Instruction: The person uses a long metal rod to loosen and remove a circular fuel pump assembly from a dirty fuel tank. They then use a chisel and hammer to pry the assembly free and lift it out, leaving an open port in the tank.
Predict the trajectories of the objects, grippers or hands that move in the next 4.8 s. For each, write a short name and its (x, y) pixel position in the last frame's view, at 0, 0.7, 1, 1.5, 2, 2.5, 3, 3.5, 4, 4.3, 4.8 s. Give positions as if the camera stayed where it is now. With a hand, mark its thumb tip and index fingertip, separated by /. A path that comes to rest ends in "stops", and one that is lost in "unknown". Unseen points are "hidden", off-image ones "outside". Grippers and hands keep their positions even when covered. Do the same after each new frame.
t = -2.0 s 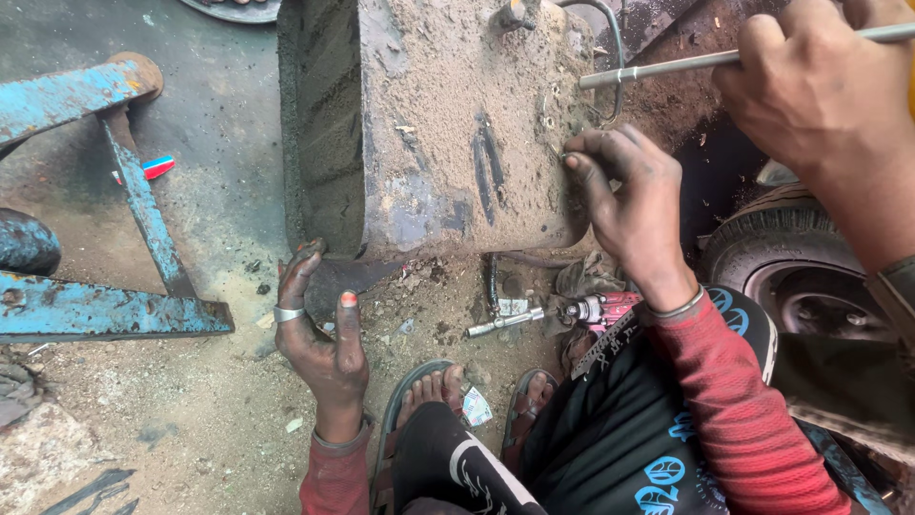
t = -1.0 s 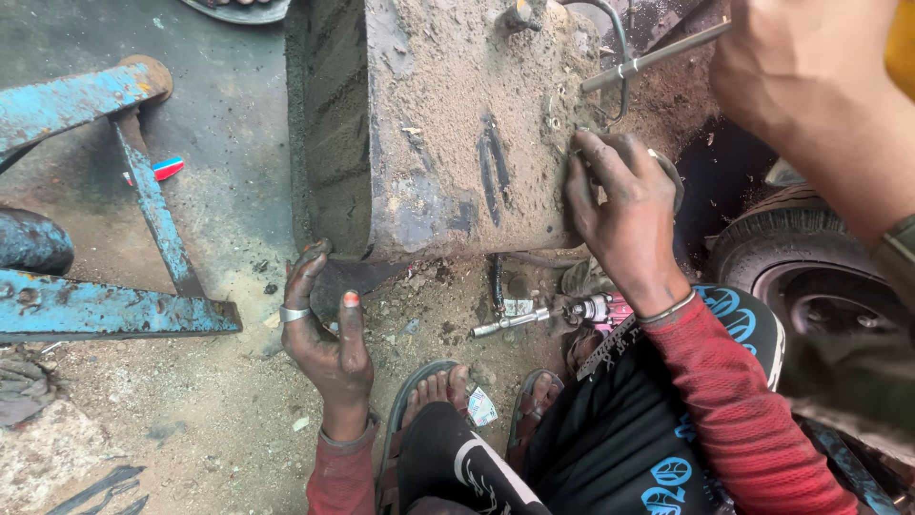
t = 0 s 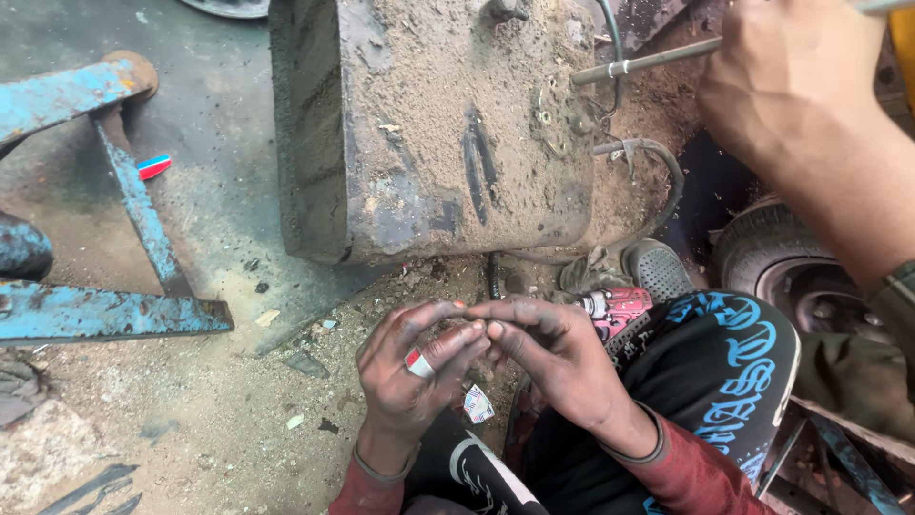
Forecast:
small metal bolt: (479, 319) (476, 345) (455, 365) hidden hidden hidden hidden hidden hidden hidden hidden
left hand: (470, 344)/(459, 326) (485, 366)/(472, 342) (453, 379)/(440, 364) (294, 312)/(281, 304) (332, 301)/(313, 288) (424, 324)/(418, 288) (408, 314)/(396, 286) (401, 311)/(392, 286) (404, 315)/(393, 290) (396, 318)/(388, 292) (404, 314)/(396, 290)
right hand: (482, 329)/(459, 307) (488, 348)/(473, 353) (463, 370)/(459, 387) (461, 378)/(451, 355) (460, 371)/(449, 342) (461, 372)/(469, 352) (469, 371)/(470, 349) (623, 163)/(609, 159) (622, 81)/(605, 70) (613, 68)/(599, 64) (594, 78)/(595, 75)

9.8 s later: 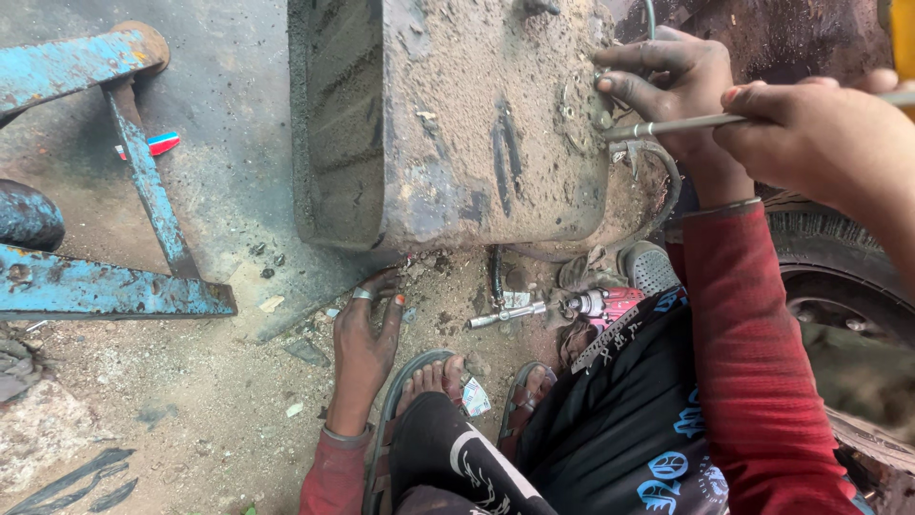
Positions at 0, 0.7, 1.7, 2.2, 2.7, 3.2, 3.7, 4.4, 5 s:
small metal bolt: (598, 74) (599, 72) (597, 173) (596, 221) hidden hidden hidden hidden hidden
left hand: (398, 299)/(389, 277) (394, 300)/(388, 278) (396, 298)/(390, 275) (416, 296)/(411, 272) (420, 296)/(414, 274) (466, 312)/(474, 292) (446, 310)/(455, 297) (370, 300)/(368, 281) (365, 298)/(353, 269)
right hand: (603, 80)/(604, 58) (602, 73)/(601, 68) (738, 108)/(760, 87) (591, 230)/(601, 214) (583, 247)/(584, 241) (475, 335)/(473, 316) (545, 298)/(543, 290) (612, 136)/(617, 137) (611, 138)/(614, 144)

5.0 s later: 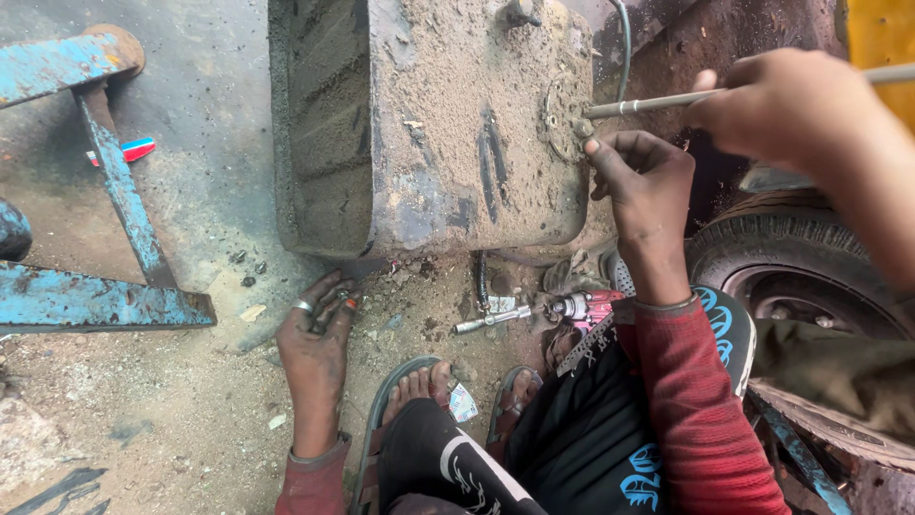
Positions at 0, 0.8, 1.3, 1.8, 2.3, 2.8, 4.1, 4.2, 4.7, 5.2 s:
right hand: (591, 143)/(593, 149) (591, 141)/(597, 148) (586, 143)/(597, 151) (591, 142)/(598, 141) (608, 138)/(606, 143) (609, 115)/(591, 108) (605, 148)/(612, 145) (605, 147)/(612, 146) (599, 152)/(607, 149) (594, 153)/(597, 134)

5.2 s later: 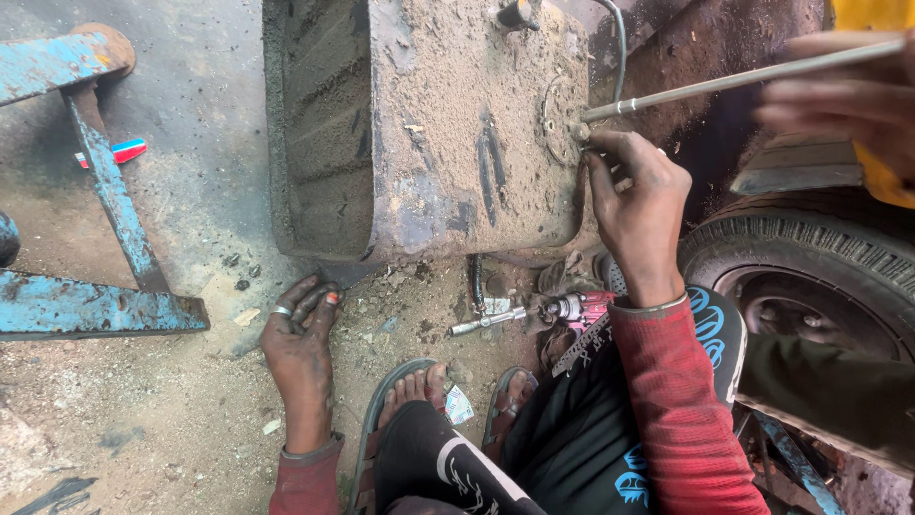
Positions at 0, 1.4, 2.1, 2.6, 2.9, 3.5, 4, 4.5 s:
small metal bolt: (586, 149) hidden (583, 160) (581, 159) (580, 160) (512, 261) (461, 335) (443, 340)
left hand: (331, 300)/(315, 278) (309, 307)/(291, 279) (256, 288)/(212, 259) (261, 315)/(239, 290) (271, 293)/(251, 270) (441, 338)/(443, 316) (449, 343)/(451, 335) (424, 326)/(431, 326)
right hand: (591, 155)/(595, 136) (587, 167)/(589, 155) (585, 164)/(593, 160) (585, 170)/(589, 150) (582, 169)/(590, 149) (568, 264)/(567, 257) (469, 350)/(471, 332) (456, 348)/(456, 331)

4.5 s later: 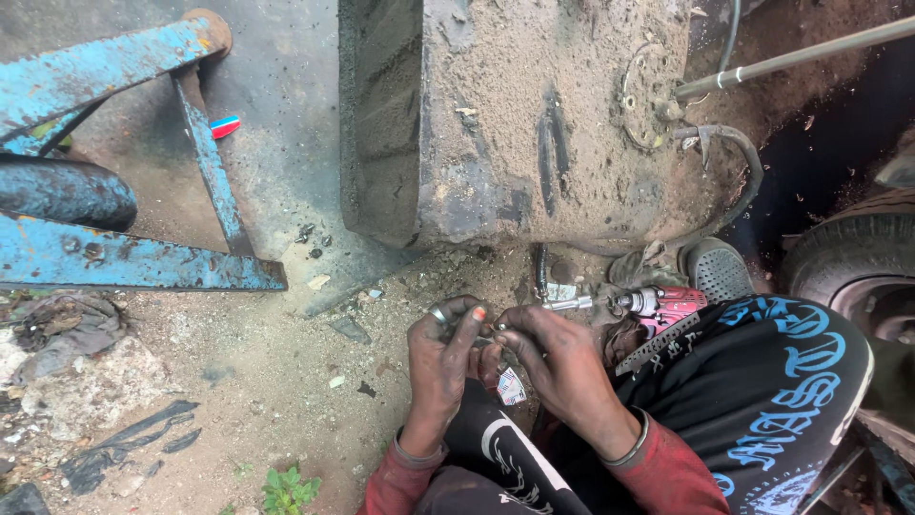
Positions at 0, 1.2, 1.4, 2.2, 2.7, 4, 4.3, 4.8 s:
left hand: (477, 311)/(485, 312) (467, 309)/(466, 295) (479, 317)/(479, 305) (480, 323)/(489, 312) (481, 330)/(489, 325) (356, 284)/(347, 265) (347, 282)/(335, 265) (344, 285)/(335, 268)
right hand: (507, 338)/(508, 320) (497, 332)/(492, 314) (499, 328)/(498, 315) (496, 338)/(494, 325) (498, 347)/(507, 325) (695, 98)/(691, 78) (683, 107)/(683, 83) (687, 116)/(691, 102)

